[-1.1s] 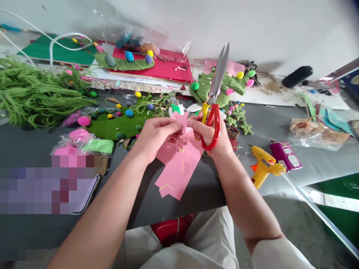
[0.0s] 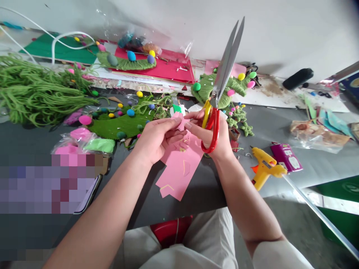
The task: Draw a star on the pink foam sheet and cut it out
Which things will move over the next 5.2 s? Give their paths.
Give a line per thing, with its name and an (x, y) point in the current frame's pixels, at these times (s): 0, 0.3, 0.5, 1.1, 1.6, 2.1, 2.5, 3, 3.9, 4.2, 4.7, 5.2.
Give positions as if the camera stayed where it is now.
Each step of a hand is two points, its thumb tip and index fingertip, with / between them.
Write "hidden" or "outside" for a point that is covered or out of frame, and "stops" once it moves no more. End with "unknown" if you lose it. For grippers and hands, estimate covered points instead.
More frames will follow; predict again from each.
red and yellow scissors: (215, 101) (219, 102) (220, 101) (201, 140) (207, 102) (211, 104) (210, 104) (211, 104) (209, 106) (211, 105) (212, 104) (202, 110)
pink foam star: (179, 122) (180, 120) (181, 120) (144, 114) (163, 114) (180, 121) (182, 123) (182, 122) (185, 121) (187, 121) (187, 122) (182, 123)
left hand: (181, 118)/(183, 121) (183, 117)/(184, 122) (184, 118)/(184, 123) (148, 111)/(146, 120) (169, 114)/(168, 118) (183, 121)/(180, 121) (182, 124)/(181, 116) (182, 129)/(178, 111) (186, 126)/(184, 119) (186, 126)/(184, 120) (188, 128)/(183, 121) (186, 125)/(183, 125)
right hand: (185, 124)/(199, 120) (187, 122)/(202, 118) (187, 121)/(203, 118) (197, 158)/(213, 157) (185, 127)/(196, 121) (186, 121)/(197, 122) (187, 124)/(197, 122) (188, 123)/(199, 123) (185, 121)/(194, 123) (186, 122)/(195, 122) (187, 124)/(196, 122) (182, 132)/(192, 127)

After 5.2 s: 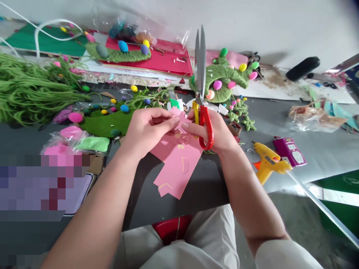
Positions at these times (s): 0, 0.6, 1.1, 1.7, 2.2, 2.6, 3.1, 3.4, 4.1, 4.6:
red and yellow scissors: (201, 103) (201, 102) (202, 101) (198, 131) (184, 120) stops
pink foam star: (179, 118) (178, 118) (178, 119) (137, 94) (133, 83) (141, 87) (146, 87) (145, 88) (146, 88) (149, 89)
left hand: (183, 120)/(180, 121) (182, 117)/(180, 121) (182, 121)/(180, 125) (138, 93)/(135, 97) (134, 81)/(136, 93) (138, 84)/(145, 99) (150, 89)/(150, 101) (146, 87)/(148, 100) (143, 86)/(148, 102) (152, 90)/(151, 100)
right hand: (179, 127)/(190, 122) (177, 126)/(188, 120) (179, 123)/(189, 118) (187, 143)/(207, 145) (174, 126)/(188, 138) (171, 131)/(187, 140) (172, 127)/(188, 139) (172, 127)/(188, 138) (170, 130)/(189, 138) (171, 126)/(187, 138)

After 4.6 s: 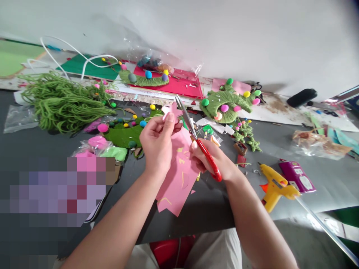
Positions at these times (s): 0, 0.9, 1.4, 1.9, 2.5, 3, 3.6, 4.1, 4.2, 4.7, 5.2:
red and yellow scissors: (196, 139) (207, 145) (206, 150) (205, 150) (205, 150) (205, 149) (205, 149) (204, 150) (204, 151) (226, 121) (226, 123)
pink foam star: (172, 113) (153, 106) (162, 117) (167, 120) (168, 121) (168, 121) (168, 120) (168, 120) (167, 120) (178, 117) (195, 128)
left hand: (175, 114)/(172, 121) (156, 107)/(153, 111) (162, 118)/(159, 122) (167, 120)/(165, 125) (168, 120)/(168, 125) (169, 121)/(167, 126) (167, 121)/(167, 125) (167, 121)/(166, 125) (166, 120)/(165, 125) (179, 116)/(177, 123) (197, 131)/(192, 136)
right hand: (188, 144)/(199, 155) (197, 157)/(213, 157) (199, 164)/(217, 162) (198, 165)/(217, 162) (198, 163)/(215, 162) (198, 164)/(213, 163) (197, 164)/(216, 163) (198, 167)/(216, 164) (198, 167)/(217, 164) (204, 130)/(213, 134) (196, 134)/(209, 135)

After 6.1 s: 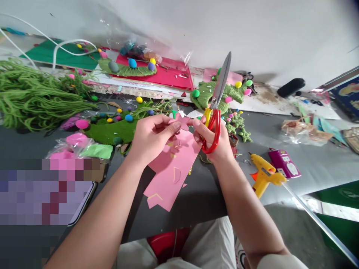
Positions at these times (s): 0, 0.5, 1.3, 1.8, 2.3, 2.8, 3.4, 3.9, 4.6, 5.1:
red and yellow scissors: (214, 108) (202, 115) (193, 127) (197, 131) stops
pink foam star: (182, 123) (168, 113) (181, 133) (179, 147) (180, 135) (178, 132) (176, 134) (198, 169) (192, 205) (198, 200)
pink foam sheet: (174, 162) (174, 162) (174, 162) (174, 162) (174, 162) (174, 162) (174, 162) (167, 154) (166, 154) (144, 144)
left hand: (183, 124)/(180, 128) (169, 115)/(167, 120) (186, 135)/(180, 140) (186, 141)/(177, 142) (178, 128)/(176, 118) (183, 131)/(176, 132) (179, 129)/(175, 120) (170, 204)/(174, 185) (143, 166)/(143, 154) (131, 163)/(126, 159)
right hand: (193, 119)/(202, 124) (199, 127)/(206, 132) (194, 135)/(197, 135) (182, 135)/(179, 129) (185, 134)/(182, 129) (179, 131)/(177, 126) (178, 124)/(178, 115) (205, 173)/(201, 162) (200, 218)/(195, 194) (207, 212)/(200, 190)

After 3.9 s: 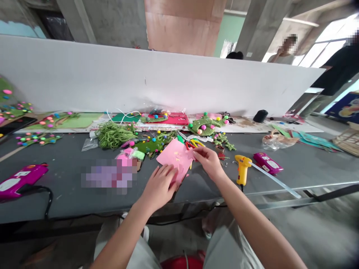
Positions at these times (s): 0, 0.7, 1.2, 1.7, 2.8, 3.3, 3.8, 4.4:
pink foam star: (191, 153) (188, 167) (190, 163) (191, 160) (197, 173) stops
pink foam sheet: (176, 158) (175, 161) (162, 153) (170, 121) (173, 123) stops
left hand: (178, 181)/(180, 171) (163, 157)/(162, 155) (157, 155)/(153, 156) (171, 120)/(170, 121) (151, 191)/(155, 185) unknown
right hand: (193, 152)/(193, 152) (190, 167)/(191, 167) (192, 162)/(192, 162) (195, 159)/(195, 161) (199, 171)/(201, 170) stops

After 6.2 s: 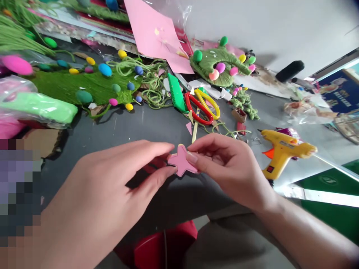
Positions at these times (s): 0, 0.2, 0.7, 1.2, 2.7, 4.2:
pink foam star: (182, 160) (184, 160) (186, 157) (184, 151) (185, 154) (180, 153)
right hand: (185, 156)/(188, 153) (184, 162)/(189, 152) (189, 154)/(190, 151) (190, 157)/(185, 143) (192, 154)/(187, 146) (184, 153)/(180, 148)

